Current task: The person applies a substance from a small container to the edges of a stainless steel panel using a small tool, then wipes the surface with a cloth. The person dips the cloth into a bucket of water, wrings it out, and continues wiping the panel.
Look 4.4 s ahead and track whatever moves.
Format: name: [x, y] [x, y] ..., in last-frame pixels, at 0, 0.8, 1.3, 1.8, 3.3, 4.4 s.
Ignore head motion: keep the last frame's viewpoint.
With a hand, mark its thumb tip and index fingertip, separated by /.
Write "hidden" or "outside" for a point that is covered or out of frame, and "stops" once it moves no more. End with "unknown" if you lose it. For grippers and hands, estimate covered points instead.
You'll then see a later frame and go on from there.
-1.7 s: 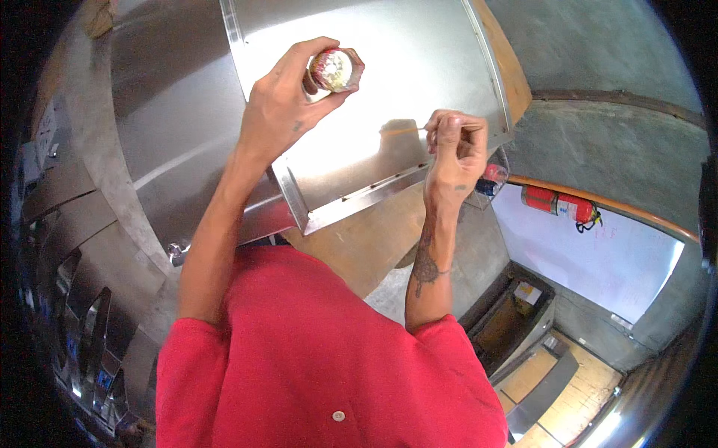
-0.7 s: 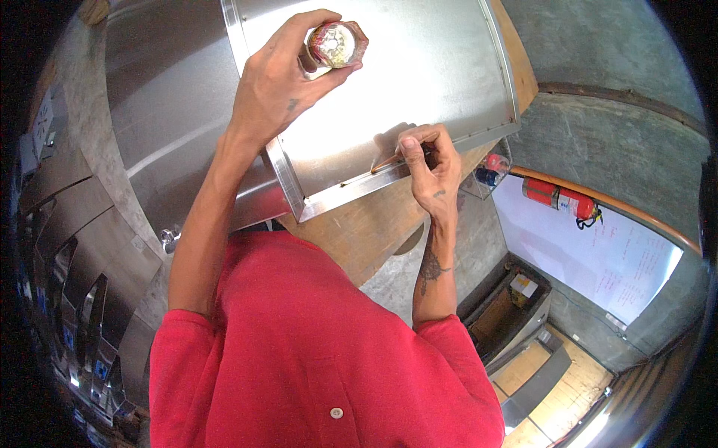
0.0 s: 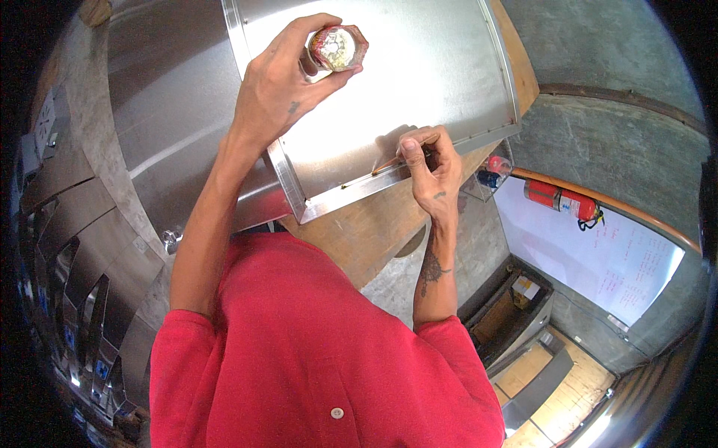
thin wooden applicator stick: [402, 159] [386, 64] [439, 129] [427, 152] [440, 137] [463, 135]
right hand: [404, 140]/[406, 144] [385, 59]/[393, 59] [461, 114]/[456, 120] [435, 132]/[434, 139] [456, 123]/[452, 129] [477, 120]/[472, 127]

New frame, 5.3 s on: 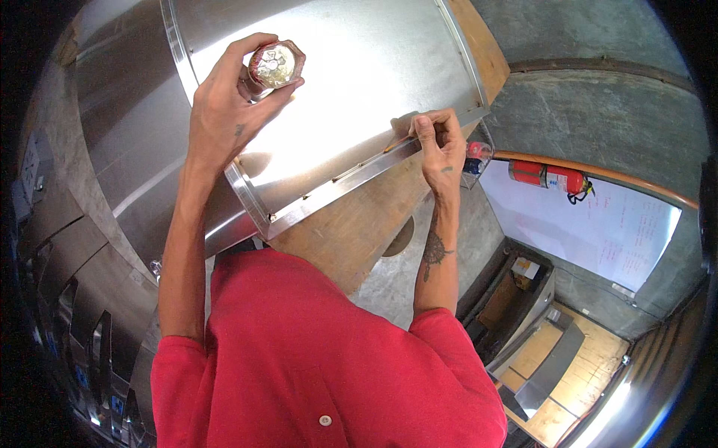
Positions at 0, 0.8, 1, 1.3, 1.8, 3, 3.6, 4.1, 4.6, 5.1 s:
thin wooden applicator stick: [409, 137] [419, 135] [426, 113] [335, 65] [432, 82] [433, 126] [435, 126] [443, 124] [337, 70] [389, 62]
right hand: [420, 117]/[419, 123] [433, 115]/[429, 124] [444, 98]/[440, 106] [335, 60]/[343, 55] [457, 67]/[448, 75] [442, 105]/[440, 115] [443, 105]/[441, 115] [456, 104]/[452, 112] [341, 62]/[350, 63] [412, 45]/[405, 56]

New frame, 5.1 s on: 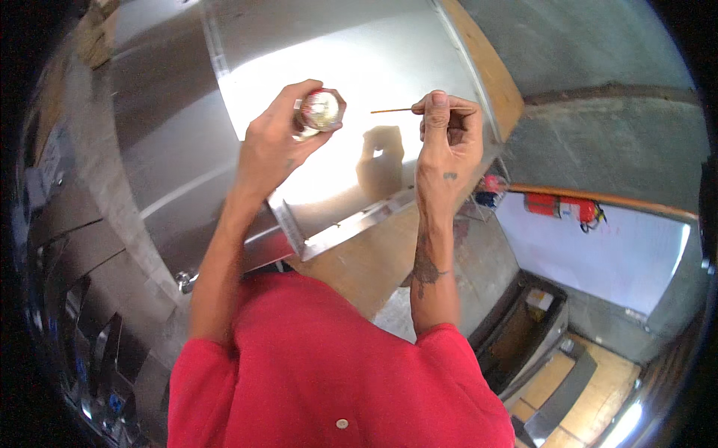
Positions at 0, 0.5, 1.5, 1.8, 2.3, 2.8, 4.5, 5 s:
thin wooden applicator stick: [416, 109] [476, 154] [471, 155] [471, 155] [485, 146] [350, 109] [486, 150] [487, 146]
right hand: [436, 95]/[430, 103] [488, 136]/[482, 144] [480, 136]/[477, 145] [481, 136]/[476, 144] [504, 137]/[498, 140] [348, 103]/[354, 99] [495, 130]/[491, 140] [496, 127]/[492, 136]

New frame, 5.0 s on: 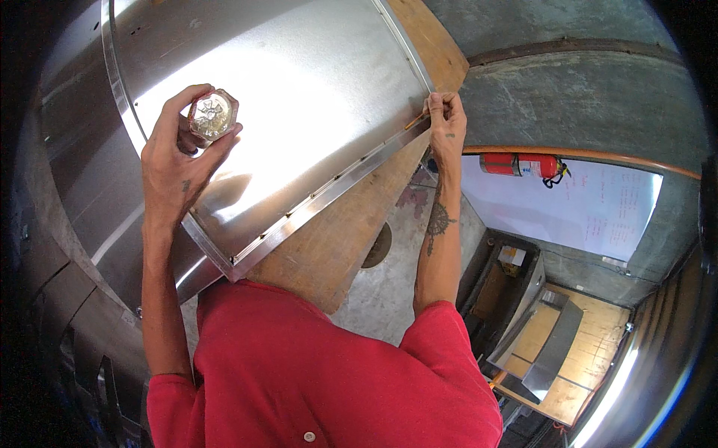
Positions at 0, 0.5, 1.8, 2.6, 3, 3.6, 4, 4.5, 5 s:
thin wooden applicator stick: [426, 114] [335, 108] [440, 110] [440, 111] [440, 111] [415, 98] [246, 108] [429, 89] [457, 122]
right hand: [435, 93]/[432, 103] [349, 92]/[352, 96] [455, 90]/[450, 99] [453, 91]/[451, 101] [452, 91]/[450, 101] [440, 88]/[434, 95] [243, 104]/[252, 96] [447, 83]/[441, 92] [472, 108]/[468, 116]

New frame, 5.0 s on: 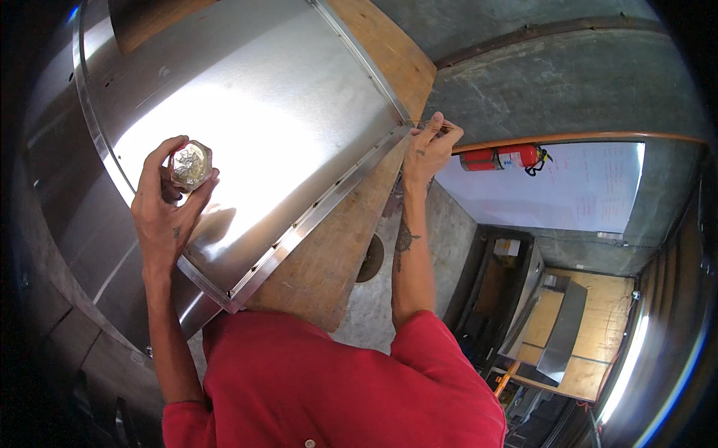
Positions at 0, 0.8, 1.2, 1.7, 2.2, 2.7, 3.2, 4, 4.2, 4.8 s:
small clear container with red label: [188, 166] [188, 164] [188, 164] [188, 165] [188, 165] [189, 166] [179, 157] [179, 115] [189, 134] [332, 247]
thin wooden applicator stick: [427, 131] [424, 128] [423, 131] [422, 131] [423, 130] [423, 129] [445, 156] [425, 213] [417, 232] [379, 252]
left hand: [212, 179]/[182, 139] [211, 179]/[182, 138] [210, 180]/[181, 139] [210, 180]/[181, 139] [210, 179]/[181, 139] [211, 179]/[183, 139] [200, 166]/[176, 131] [194, 118]/[183, 83] [224, 138]/[212, 99] [333, 261]/[338, 223]
right hand: [440, 115]/[438, 123] [442, 119]/[435, 128] [445, 122]/[438, 130] [444, 123]/[438, 131] [445, 123]/[437, 131] [444, 125]/[437, 132] [458, 153]/[448, 156] [434, 246]/[420, 247] [439, 238]/[421, 237] [386, 252]/[395, 250]

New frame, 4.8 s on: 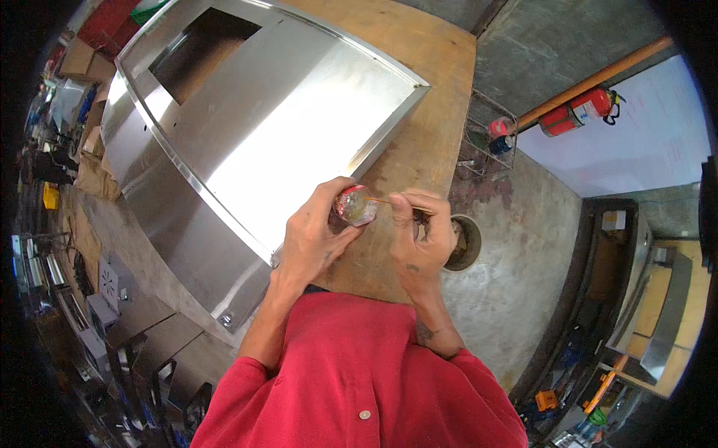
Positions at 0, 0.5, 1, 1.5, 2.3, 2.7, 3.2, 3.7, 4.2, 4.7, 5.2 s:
small clear container with red label: [355, 205] [323, 196] [219, 176] [222, 174] stops
thin wooden applicator stick: [388, 200] [434, 132] [457, 98] [448, 99] stops
left hand: [363, 220]/[352, 181] [337, 208]/[317, 173] [236, 173]/[211, 163] [238, 171]/[213, 162] [239, 173]/[214, 161] stops
right hand: [395, 200]/[407, 198] [457, 156]/[460, 162] [476, 95]/[468, 102] [468, 96]/[460, 103] [465, 95]/[459, 102] [465, 96]/[459, 103] [465, 95]/[458, 103] [464, 95]/[458, 103] [466, 98]/[459, 105] [467, 96]/[462, 103] [461, 86]/[454, 96]

